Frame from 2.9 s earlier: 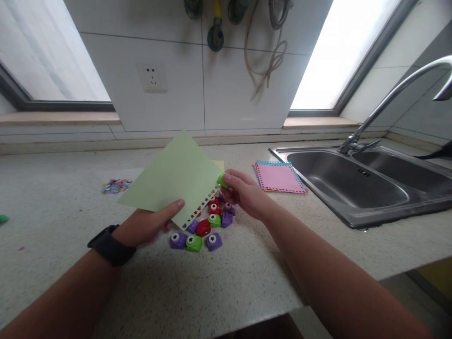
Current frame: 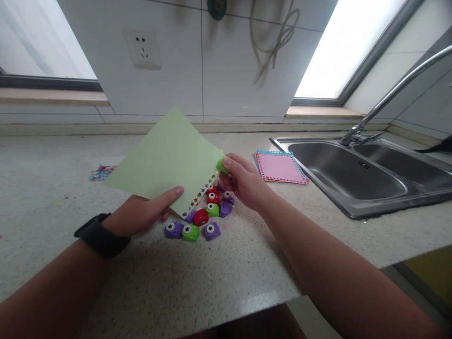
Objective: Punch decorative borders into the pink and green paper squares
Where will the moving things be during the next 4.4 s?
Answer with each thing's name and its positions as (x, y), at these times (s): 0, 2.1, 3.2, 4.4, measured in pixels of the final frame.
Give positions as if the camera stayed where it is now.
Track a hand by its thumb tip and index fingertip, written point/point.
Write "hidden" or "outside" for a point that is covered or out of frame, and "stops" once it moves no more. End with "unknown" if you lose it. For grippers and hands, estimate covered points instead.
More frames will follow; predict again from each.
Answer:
green paper square: (171, 161) hidden (168, 157) (162, 155)
green craft punch: (222, 166) (232, 174) (234, 182) (234, 182)
red craft punch: (213, 198) (213, 198) (213, 198) (229, 160)
right hand: (222, 158)/(228, 171) (226, 173)/(231, 180) (229, 170)/(228, 175) (232, 159)/(236, 157)

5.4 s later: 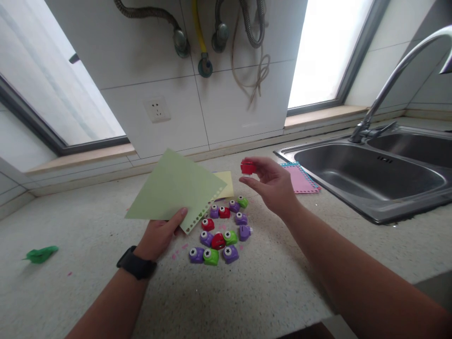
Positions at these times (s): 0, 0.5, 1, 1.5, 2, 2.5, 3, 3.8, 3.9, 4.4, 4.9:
green paper square: (175, 190) (173, 189) (174, 189) (179, 191) (184, 192) stops
red craft punch: (248, 167) (234, 180) (233, 185) (229, 192) (230, 192) (230, 193) (231, 193) (230, 192) (230, 193) (230, 192) (233, 188)
right hand: (242, 180)/(248, 161) (230, 196)/(233, 178) (229, 197)/(230, 183) (228, 188)/(229, 194) (228, 187)/(230, 196) (227, 187)/(231, 197) (227, 187)/(232, 197) (227, 186)/(230, 196) (226, 186)/(231, 197) (226, 187)/(231, 197) (232, 179)/(233, 190)

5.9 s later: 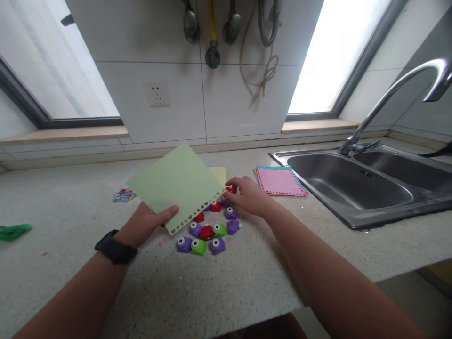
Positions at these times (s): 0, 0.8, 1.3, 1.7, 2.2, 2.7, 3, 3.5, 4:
green paper square: (178, 186) (188, 194) (185, 192) (184, 191) (184, 190) (186, 190) (189, 199) (197, 195) (211, 163)
red craft punch: (231, 189) (226, 209) stops
left hand: (178, 205)/(179, 194) (182, 215)/(186, 195) (181, 210)/(186, 195) (181, 209)/(186, 196) (181, 209)/(185, 199) (181, 210)/(186, 200) (179, 212)/(186, 204) (164, 201)/(172, 207) (180, 183)/(194, 193)
right hand: (225, 192)/(228, 192) (225, 194)/(229, 204) (222, 197)/(227, 203) (222, 197)/(227, 201) (226, 192)/(229, 200) (222, 199)/(226, 203) (226, 187)/(222, 193) (222, 190)/(221, 191) (228, 180)/(227, 173)

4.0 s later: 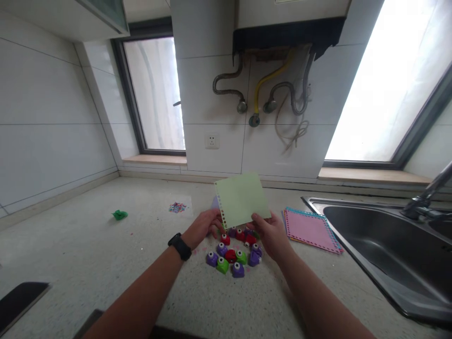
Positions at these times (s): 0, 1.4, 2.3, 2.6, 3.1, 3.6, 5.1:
green paper square: (242, 199) (239, 212) (235, 210) (234, 210) (231, 206) (223, 198) (221, 196)
left hand: (220, 209)/(227, 219) (226, 227)/(220, 235) (225, 224)/(219, 236) (224, 223)/(218, 236) (222, 219)/(216, 234) (217, 213)/(214, 224) (217, 211)/(212, 223)
right hand: (253, 215)/(254, 209) (249, 217)/(248, 213) (249, 217)/(253, 208) (249, 217)/(253, 207) (254, 213)/(255, 206) (256, 215)/(255, 212) (247, 230)/(248, 228)

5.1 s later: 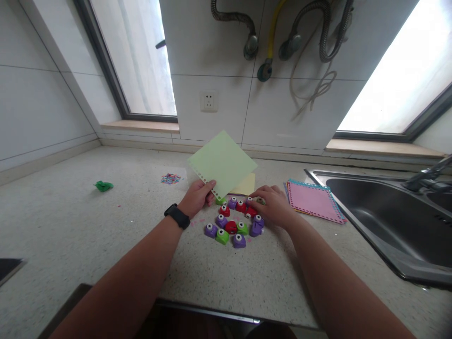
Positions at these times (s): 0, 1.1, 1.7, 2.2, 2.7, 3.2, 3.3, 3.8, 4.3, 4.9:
green paper square: (222, 164) (221, 158) (224, 162) (230, 166) (232, 167) (233, 165) (233, 165) (233, 164) (231, 163) (229, 165)
purple craft punch: (250, 202) (261, 182) (258, 185) (252, 191) (244, 195) (242, 198) (241, 199) stops
left hand: (217, 181)/(211, 195) (220, 183)/(216, 202) (224, 185)/(218, 206) (228, 188)/(220, 209) (229, 188)/(222, 207) (232, 189)/(225, 208) (232, 189)/(226, 209) (233, 188)/(230, 204) (234, 187)/(231, 205) (236, 190)/(232, 202)
right hand: (249, 201)/(250, 199) (258, 190)/(262, 179) (254, 194)/(259, 183) (250, 195)/(250, 192) (244, 194)/(243, 199) (241, 197)/(241, 202) (240, 198)/(240, 202) (238, 198)/(238, 203) stops

